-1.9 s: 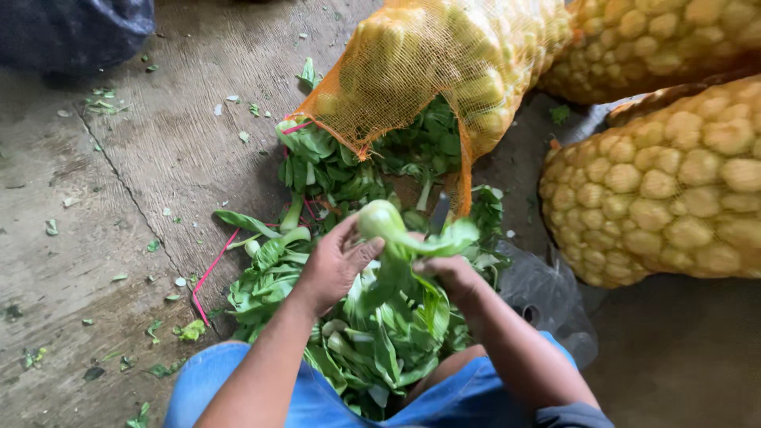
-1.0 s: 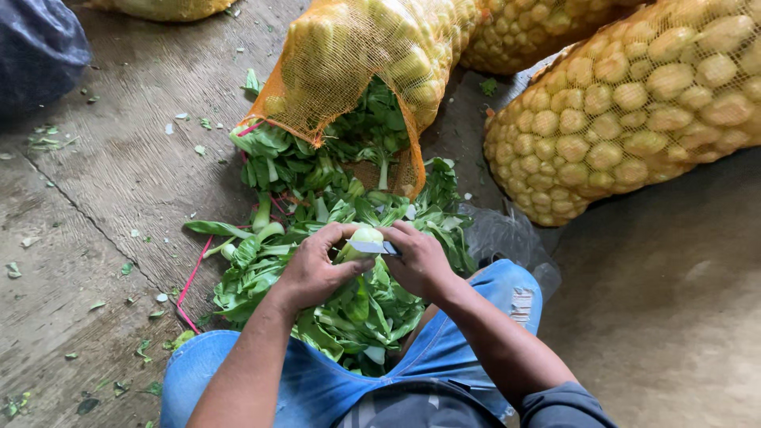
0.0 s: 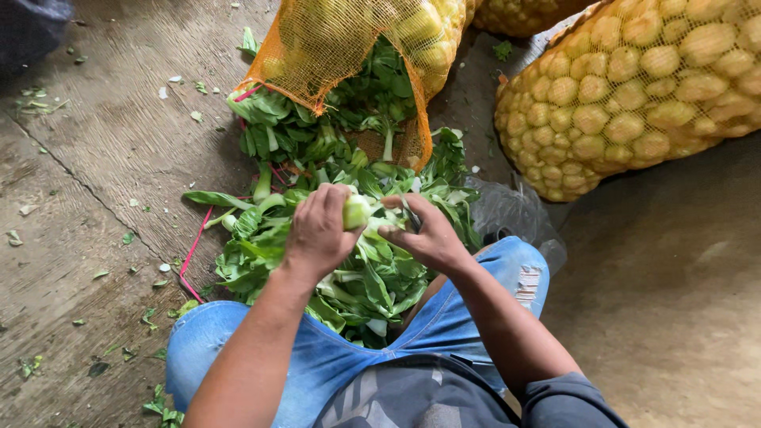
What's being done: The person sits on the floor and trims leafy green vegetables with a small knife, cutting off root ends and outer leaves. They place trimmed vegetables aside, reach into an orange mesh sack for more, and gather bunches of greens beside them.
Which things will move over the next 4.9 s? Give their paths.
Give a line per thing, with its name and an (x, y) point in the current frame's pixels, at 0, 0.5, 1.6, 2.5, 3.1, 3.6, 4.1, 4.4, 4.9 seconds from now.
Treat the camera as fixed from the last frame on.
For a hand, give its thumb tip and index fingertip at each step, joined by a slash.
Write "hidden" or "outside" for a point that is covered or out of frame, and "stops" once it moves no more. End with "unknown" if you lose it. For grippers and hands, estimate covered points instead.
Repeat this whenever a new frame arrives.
small knife: (410, 218) (398, 199) (402, 170) (338, 137) (357, 157) (395, 129) (411, 220) (389, 215) (413, 201)
bok choy head: (354, 214) (360, 223) (253, 160) hidden hidden hidden hidden hidden hidden
bok choy head: hidden hidden hidden hidden hidden (392, 171) (369, 196) (377, 205) (373, 211)
left hand: (366, 222)/(348, 194) (365, 233)/(369, 207) (212, 155)/(216, 128) (160, 73)/(121, 42) (301, 154)/(290, 138) (380, 195)/(378, 147) (388, 216)/(362, 174) (395, 223)/(370, 183) (394, 220)/(367, 187)
right hand: (385, 228)/(387, 209) (387, 221)/(377, 205) (393, 193)/(387, 191) (336, 142)/(336, 141) (371, 160)/(361, 157) (389, 149)/(391, 166) (418, 222)/(413, 200) (403, 222)/(398, 202) (412, 213)/(409, 196)

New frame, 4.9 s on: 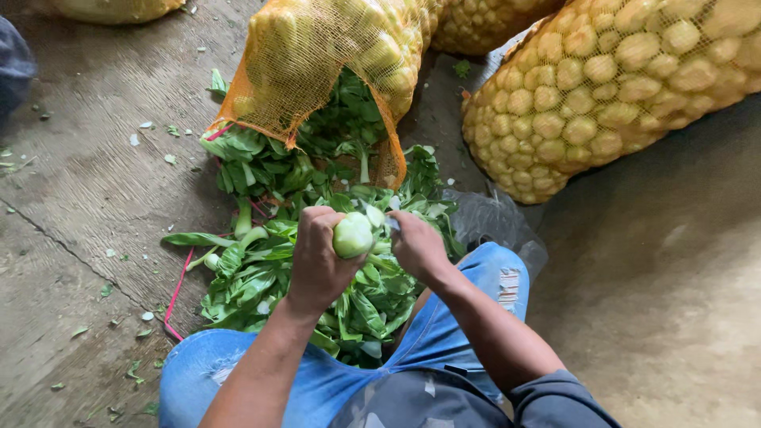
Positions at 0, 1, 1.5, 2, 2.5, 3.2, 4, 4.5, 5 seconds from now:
small knife: (391, 222) (415, 229) (332, 180) (374, 224) (416, 161) (420, 188) (440, 195) (366, 249) (341, 239)
bok choy head: (352, 237) (403, 263) (242, 266) (184, 375) hidden hidden hidden hidden hidden
bunch of bok choy: (241, 158) (241, 158) (241, 158) (241, 158) (241, 158) (240, 161) (291, 137) (324, 275) hidden
left hand: (373, 243)/(343, 215) (357, 219)/(349, 212) (145, 249)/(185, 211) (115, 363)/(145, 354) (61, 108)/outside (273, 174)/(282, 148) (282, 156)/(280, 136) (317, 280)/(307, 274) (321, 282)/(298, 240)
right hand: (392, 234)/(387, 218) (399, 261)/(388, 244) (318, 213)/(301, 187) (360, 232)/(365, 226) (396, 168)/(396, 160) (398, 200)/(393, 189) (415, 205)/(409, 193) (367, 270)/(350, 242) (357, 269)/(335, 232)

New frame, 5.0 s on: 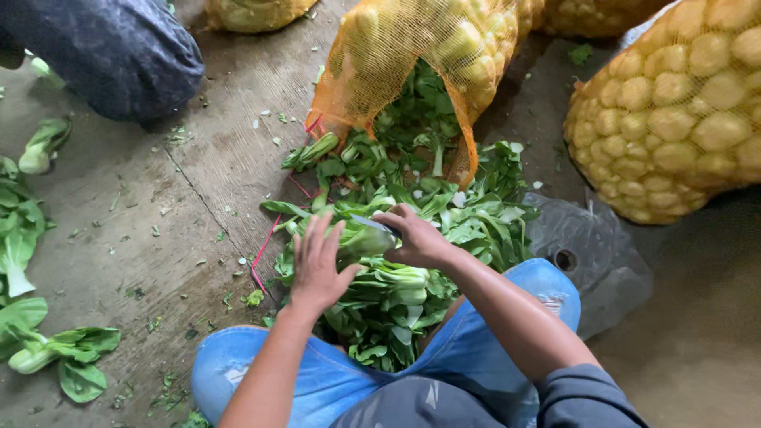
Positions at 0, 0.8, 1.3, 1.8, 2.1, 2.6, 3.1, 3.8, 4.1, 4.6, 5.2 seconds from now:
small knife: (376, 226) (389, 254) (406, 257) (424, 247) (434, 242) (430, 235) (392, 233) (397, 222) (417, 206) (396, 247) (447, 230)
bok choy head: (359, 240) (379, 237) (381, 255) (382, 241) (403, 265) (397, 268) (386, 270) (366, 259) (358, 275) (360, 279) (355, 268)
left hand: (353, 264)/(334, 220) (398, 253)/(369, 217) (403, 269)/(374, 233) (395, 252)/(375, 213) (372, 229)/(361, 214) (397, 247)/(397, 225) (379, 247)/(384, 224) (383, 253)/(371, 220) (364, 247)/(381, 231) (359, 251)/(387, 244) (356, 255)/(370, 226)
right hand: (388, 258)/(371, 219) (414, 256)/(403, 231) (422, 264)/(411, 244) (391, 280)/(399, 235) (403, 268)/(408, 243) (401, 256)/(409, 238) (396, 251)/(394, 214) (403, 228)/(402, 205) (431, 214)/(427, 193) (414, 256)/(398, 233) (434, 236)/(429, 225)

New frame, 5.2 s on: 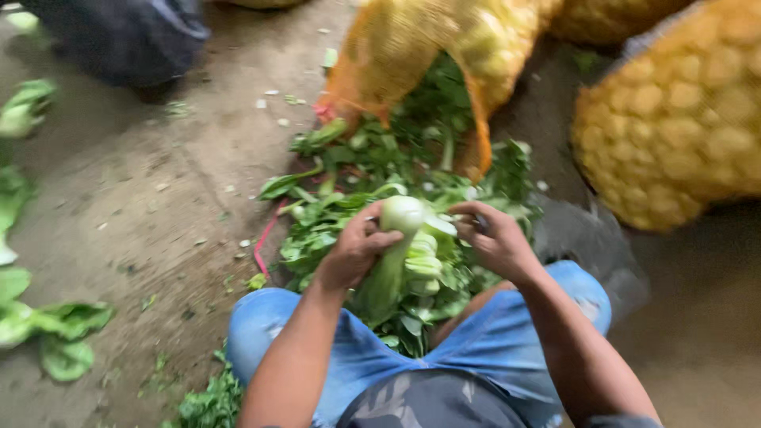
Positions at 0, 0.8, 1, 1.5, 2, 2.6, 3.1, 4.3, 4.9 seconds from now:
small knife: (476, 221) (455, 224) (451, 224) (442, 225) (437, 225) (423, 237) (392, 207) (417, 265) (462, 238)
bok choy head: (390, 252) (254, 376) (143, 387) (179, 351) hidden hidden hidden hidden hidden
bok choy head: hidden hidden hidden hidden hidden (402, 246) (399, 229) (403, 256) (385, 238)
left hand: (394, 239)/(405, 211) (212, 354)/(221, 352) (68, 398)/(85, 384) (140, 331)/(160, 321) unknown
right hand: (462, 226)/(457, 215) (427, 205)/(431, 199) (424, 213)/(428, 205) (449, 241)/(449, 230) (439, 237)/(439, 227) (416, 264)/(416, 236) (398, 245)/(403, 199) (435, 270)/(428, 251) (445, 240)/(443, 229)

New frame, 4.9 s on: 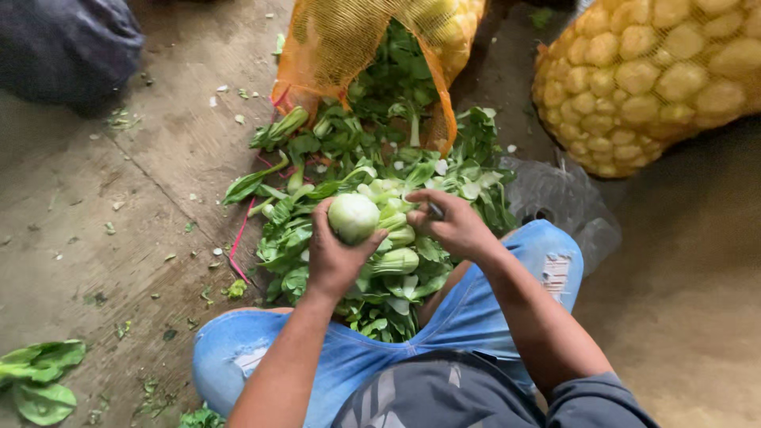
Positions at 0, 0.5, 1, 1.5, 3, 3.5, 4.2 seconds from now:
small knife: (433, 210) (419, 190) (394, 211) (378, 263) (382, 260) (358, 268) (406, 241)
bok choy head: (353, 221) (104, 288) outside hidden hidden hidden hidden
bok choy head: (390, 262) (390, 262) (390, 262) (390, 262) (349, 245) (353, 254) (348, 248)
left hand: (381, 230)/(337, 197) (12, 291)/(50, 256) outside unknown
right hand: (416, 215)/(414, 204) (402, 202)/(402, 194) (375, 223)/(374, 207) (400, 266)/(376, 238) (391, 266)/(374, 236) (381, 272)/(366, 242) (379, 261)/(376, 227)

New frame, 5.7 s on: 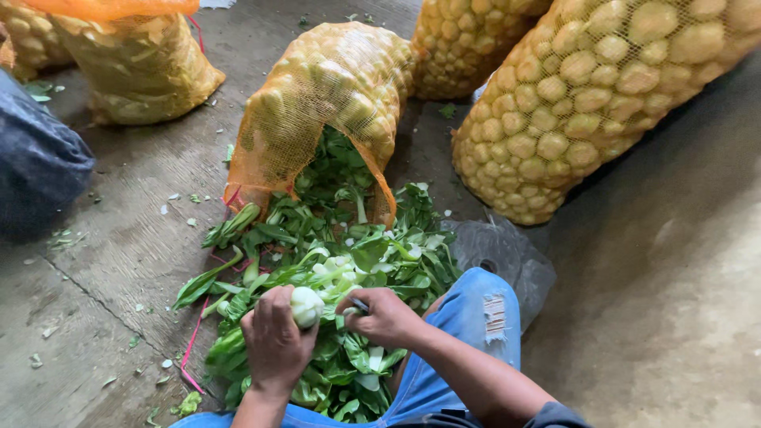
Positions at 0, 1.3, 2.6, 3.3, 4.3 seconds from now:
small knife: (359, 306) (347, 297) (373, 281) stops
bok choy head: (295, 311) (323, 333) outside outside outside
left hand: (315, 315)/(288, 287) (342, 350)/(316, 311) outside outside outside
right hand: (349, 316)/(344, 307) (363, 302)/(348, 288) (368, 293)/(366, 276) (362, 290)/(371, 281) (353, 294)/(360, 298)

